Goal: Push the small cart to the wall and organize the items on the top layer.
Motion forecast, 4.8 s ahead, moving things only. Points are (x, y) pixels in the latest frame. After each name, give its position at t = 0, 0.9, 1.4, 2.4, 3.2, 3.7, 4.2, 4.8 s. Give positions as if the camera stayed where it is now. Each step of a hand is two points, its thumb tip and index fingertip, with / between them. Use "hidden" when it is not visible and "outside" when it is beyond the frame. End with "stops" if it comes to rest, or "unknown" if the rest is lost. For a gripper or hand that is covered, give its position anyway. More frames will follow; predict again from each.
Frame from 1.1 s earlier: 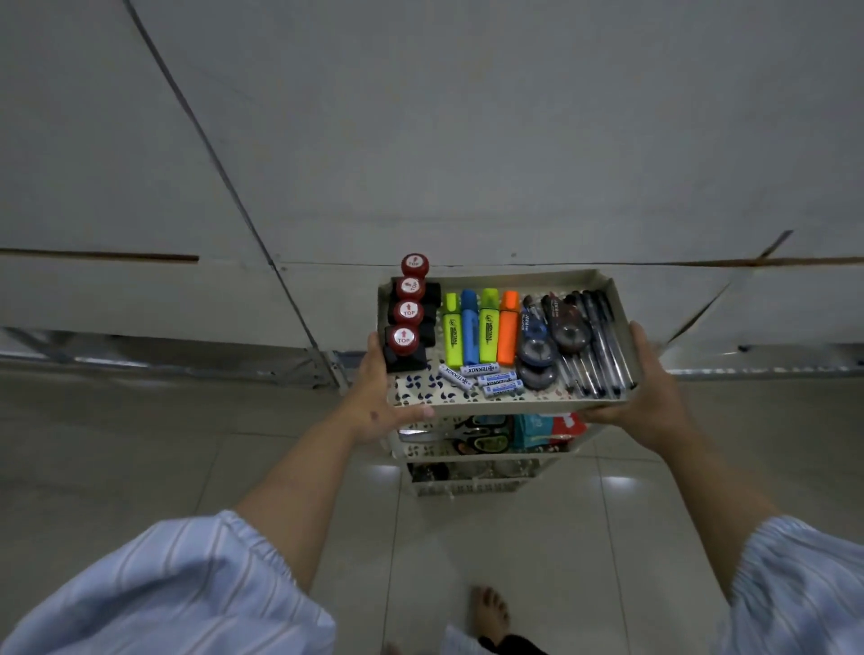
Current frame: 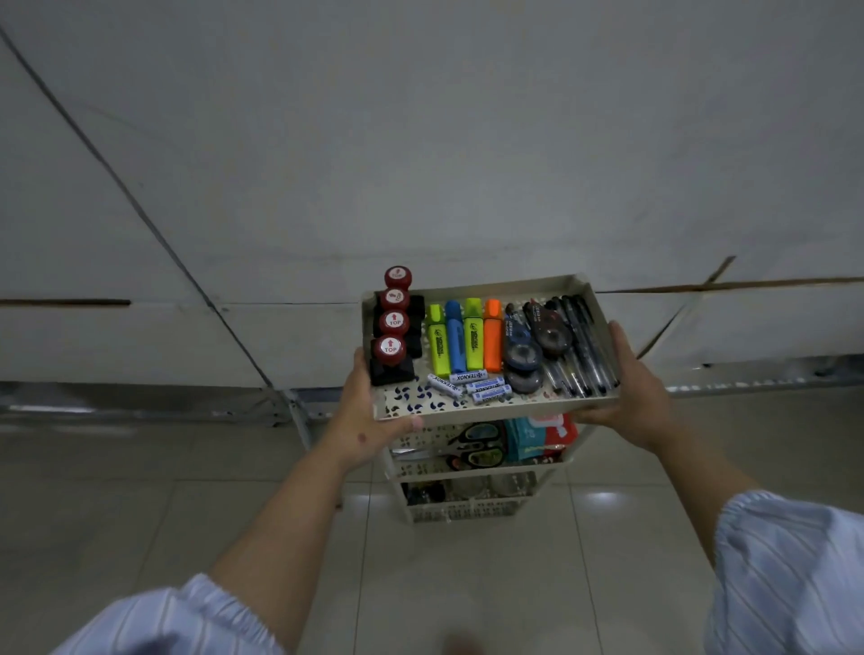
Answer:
small white tiered cart: (486, 398) (467, 360) (472, 348) (468, 329) stops
red-handled stamp with black base: (391, 359) (391, 359) (391, 359) (391, 359) (391, 359) (391, 359) (405, 316) (398, 293)
left hand: (426, 415)/(383, 339) (420, 377)/(376, 312) (412, 357)/(387, 279) (416, 338)/(364, 273) (413, 333)/(364, 266) (408, 315)/(374, 287) (382, 304)/(373, 282) (375, 293)/(375, 276)
right hand: (560, 418)/(592, 320) (547, 363)/(587, 275) (535, 369)/(588, 290) (537, 335)/(580, 257) (528, 334)/(587, 255) (542, 316)/(603, 255) (396, 315)/(423, 319) (374, 268)/(389, 264)

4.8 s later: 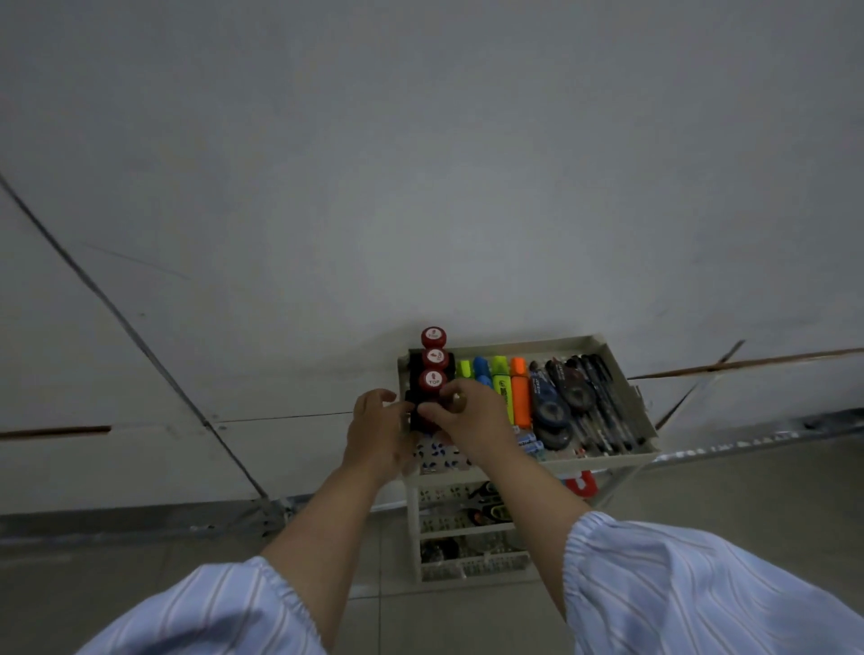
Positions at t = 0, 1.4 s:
right hand: (419, 404)/(434, 396) (443, 420)/(443, 401)

